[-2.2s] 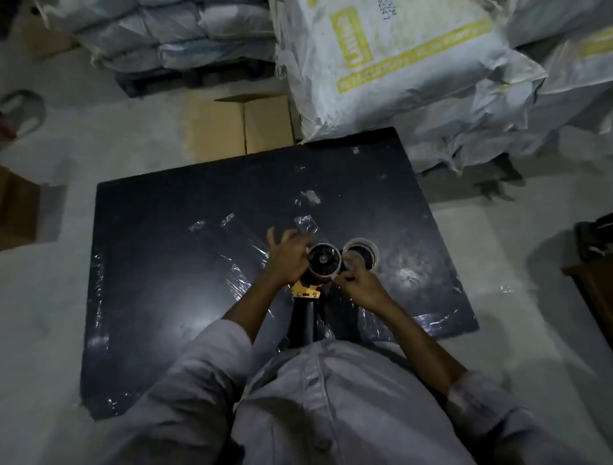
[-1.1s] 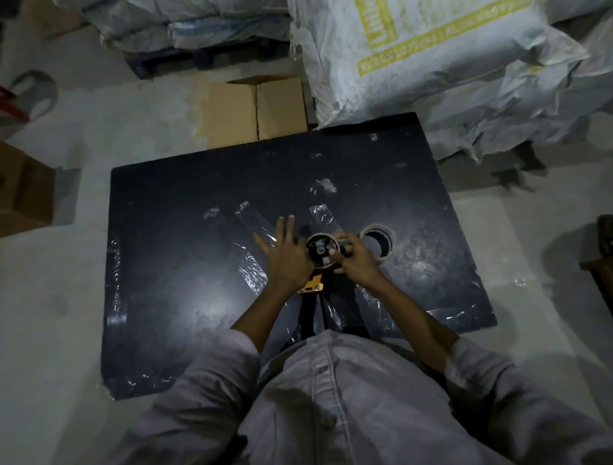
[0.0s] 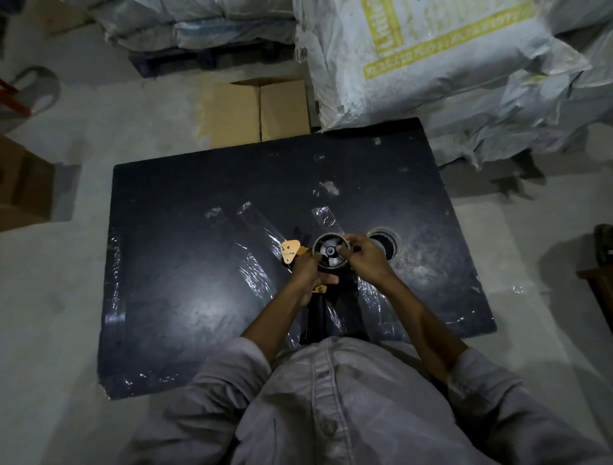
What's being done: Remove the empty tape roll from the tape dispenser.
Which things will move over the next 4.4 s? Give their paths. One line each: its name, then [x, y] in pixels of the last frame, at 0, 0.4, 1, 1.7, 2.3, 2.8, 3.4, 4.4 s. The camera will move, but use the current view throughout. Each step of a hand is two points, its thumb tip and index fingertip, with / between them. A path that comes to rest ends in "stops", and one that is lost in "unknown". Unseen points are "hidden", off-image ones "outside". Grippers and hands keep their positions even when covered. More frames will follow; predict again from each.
yellow and black tape dispenser: [314, 274] [314, 275] [318, 277] [318, 285] [314, 288] [308, 287] [305, 292] [307, 287]
empty tape roll core: [331, 251] [330, 251] [335, 255] [337, 268] [331, 270] [324, 264] [322, 267] [339, 229]
left hand: [319, 256]/[328, 257] [316, 258]/[325, 263] [326, 254]/[328, 264] [326, 260]/[322, 269] [322, 263]/[316, 274] [324, 262]/[319, 273] [323, 265]/[312, 280] [293, 255]/[297, 248]
right hand: [338, 243]/[342, 236] [333, 241]/[342, 236] [344, 256]/[350, 246] [347, 267]/[353, 260] [341, 270]/[346, 264] [327, 260]/[337, 260] [325, 265]/[338, 264] [350, 227]/[357, 224]

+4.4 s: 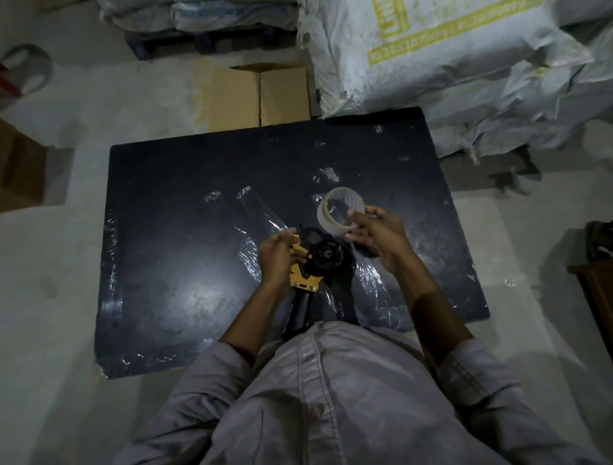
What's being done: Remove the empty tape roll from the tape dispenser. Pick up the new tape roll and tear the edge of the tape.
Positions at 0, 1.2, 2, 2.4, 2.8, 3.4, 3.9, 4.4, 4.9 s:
full roll of clear tape: hidden [379, 233] [351, 228] [335, 214] [336, 219] [329, 217] [319, 210] [348, 228] [338, 239]
left hand: [293, 240]/[297, 233] [312, 241]/[317, 235] [357, 241]/[345, 198] [333, 218]/[320, 194] [323, 221]/[315, 202] [309, 205]/[316, 212] [301, 209]/[312, 212] [335, 226]/[331, 205] [322, 222]/[317, 219]
right hand: [350, 212]/[357, 210] [355, 240]/[390, 202] [359, 198]/[354, 212] [345, 224]/[348, 212] [343, 237]/[347, 223] [336, 233]/[343, 192] [332, 219]/[337, 197] [346, 213]/[346, 198] [345, 224]/[345, 212]

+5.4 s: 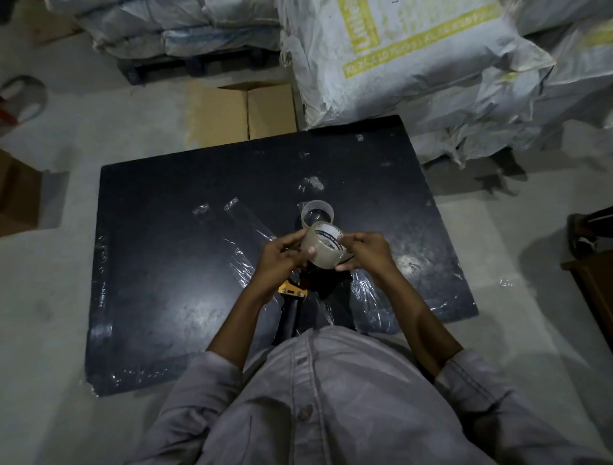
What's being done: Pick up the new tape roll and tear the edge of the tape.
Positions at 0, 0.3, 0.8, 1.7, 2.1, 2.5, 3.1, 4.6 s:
full roll of clear tape: [324, 244] [320, 240] [313, 235] [320, 235] [320, 235] [319, 235] [329, 245] [328, 253]
left hand: [313, 248]/[307, 228] [320, 243]/[305, 223] [297, 216]/[320, 238] [306, 210]/[326, 248] [306, 211]/[325, 257] [300, 210]/[327, 260] [316, 241]/[320, 232] [314, 250]/[313, 240]
right hand: [341, 238]/[339, 240] [333, 232]/[327, 236] [323, 234]/[320, 232] [325, 224]/[318, 227] [325, 224]/[316, 224] [325, 230]/[318, 227] [329, 228]/[330, 241] [325, 245]/[324, 254]

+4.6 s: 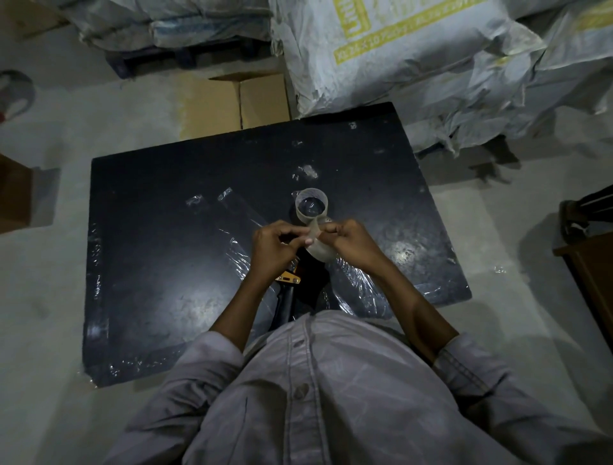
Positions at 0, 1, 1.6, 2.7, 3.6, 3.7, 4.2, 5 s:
full roll of clear tape: [323, 239] [323, 244] [322, 241] [325, 259] [329, 266] [329, 266] [333, 262] [335, 253]
left hand: [309, 237]/[307, 226] [307, 240]/[309, 230] [304, 240]/[302, 237] [296, 246]/[302, 246] [301, 264]/[301, 264] [300, 262]/[301, 263] [305, 263]/[301, 261] [298, 253]/[296, 254]
right hand: [319, 231]/[318, 240] [319, 233]/[325, 245] [317, 235]/[317, 239] [331, 244]/[333, 232] [326, 247]/[324, 244] [327, 246]/[325, 243] [331, 246]/[330, 243] [341, 232]/[336, 234]

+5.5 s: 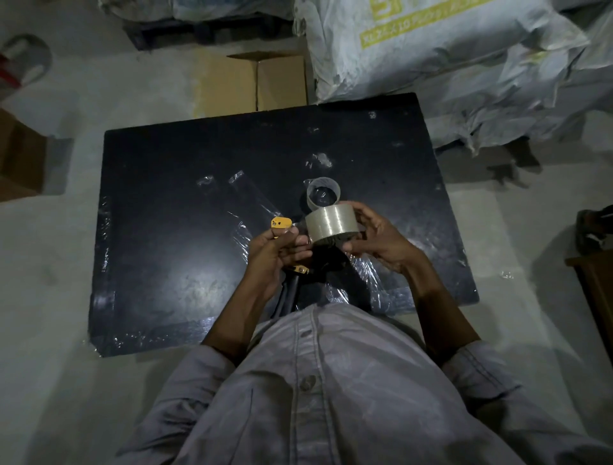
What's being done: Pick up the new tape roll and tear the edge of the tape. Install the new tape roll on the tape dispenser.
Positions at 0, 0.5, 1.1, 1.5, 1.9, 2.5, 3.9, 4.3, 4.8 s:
full roll of clear tape: [332, 224] [336, 221] [321, 229] [319, 233] stops
left hand: [298, 231]/[295, 232] [301, 244]/[299, 220] [291, 247]/[287, 241] [272, 242]/[273, 228] [310, 218]/[303, 216] [310, 218]/[302, 214] [278, 211]/[289, 209] [277, 204]/[286, 210] [305, 193]/[285, 184]
right hand: [342, 244]/[340, 208] [347, 206]/[344, 198] [332, 208]/[330, 199] [332, 216]/[331, 207] [331, 217]/[331, 207] [334, 220]/[336, 213] [306, 222]/[303, 213] [314, 205]/[306, 200] [328, 190]/[332, 181]

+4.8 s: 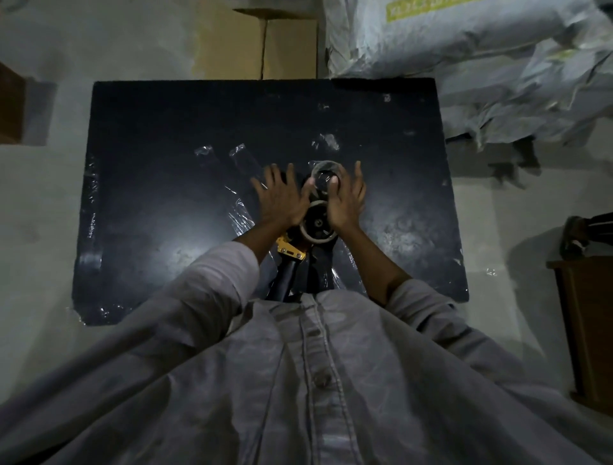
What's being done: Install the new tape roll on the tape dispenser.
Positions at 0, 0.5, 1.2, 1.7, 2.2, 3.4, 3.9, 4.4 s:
left hand: [309, 176]/[289, 163] [308, 179]/[295, 179] [308, 171]/[294, 176] [303, 174]/[289, 185] [303, 173]/[283, 187] [307, 177]/[284, 178] [307, 172]/[285, 174] [307, 172]/[292, 164]
right hand: [334, 175]/[338, 165] [332, 182]/[338, 170] [333, 180]/[338, 178] [333, 176]/[336, 172] [334, 180]/[339, 176] [337, 189]/[340, 186] [339, 182]/[343, 183] [334, 178]/[341, 182]

